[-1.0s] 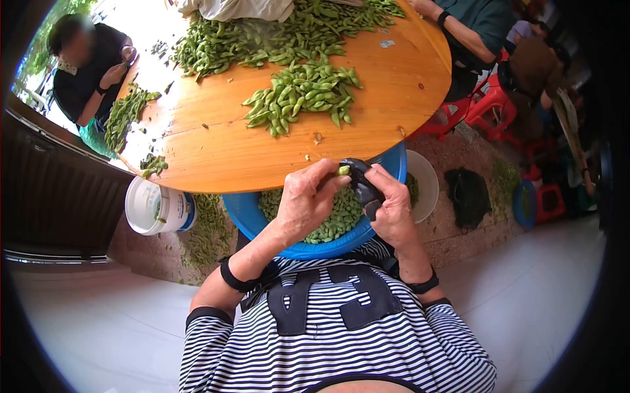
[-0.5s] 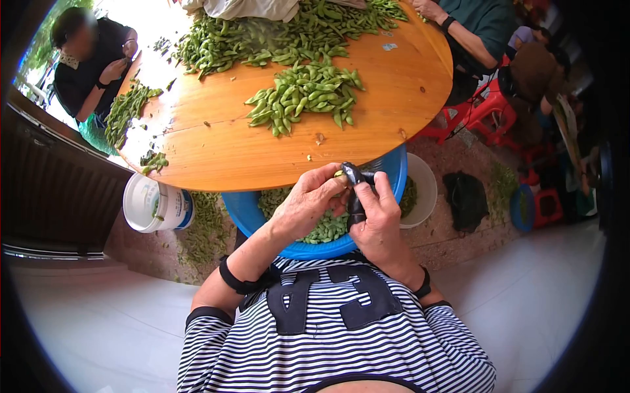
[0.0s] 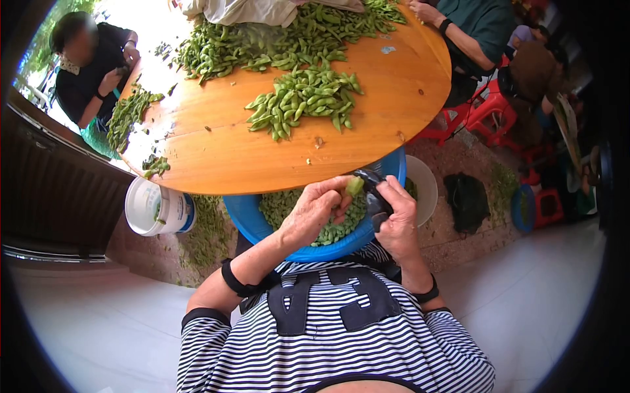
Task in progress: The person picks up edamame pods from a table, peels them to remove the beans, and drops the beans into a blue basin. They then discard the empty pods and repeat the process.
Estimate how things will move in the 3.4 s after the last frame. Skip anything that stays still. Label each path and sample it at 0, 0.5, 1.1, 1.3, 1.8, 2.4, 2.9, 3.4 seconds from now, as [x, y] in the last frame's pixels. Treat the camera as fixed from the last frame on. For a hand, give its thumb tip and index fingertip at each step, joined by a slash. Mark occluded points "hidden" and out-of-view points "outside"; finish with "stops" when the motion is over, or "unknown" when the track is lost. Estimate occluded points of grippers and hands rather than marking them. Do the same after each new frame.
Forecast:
green edamame pod: hidden hidden [333, 147] [345, 161] [349, 166] [343, 178] [337, 186] [331, 185]
black handheld shelling tool: [375, 197] [437, 193] [369, 175] [365, 180] [367, 184] [363, 193] [361, 199] [353, 199]
left hand: [342, 195]/[362, 187] [325, 134]/[342, 121] [326, 150]/[329, 146] [335, 167]/[337, 166] [339, 172]/[336, 167] [350, 188]/[344, 185] [335, 180]/[332, 200] [327, 188]/[337, 184]
right hand: [380, 213]/[374, 186] [441, 203]/[441, 183] [366, 186]/[355, 159] [364, 177]/[349, 165] [372, 174]/[352, 169] [366, 202]/[353, 181] [365, 212]/[349, 189] [361, 218]/[346, 185]

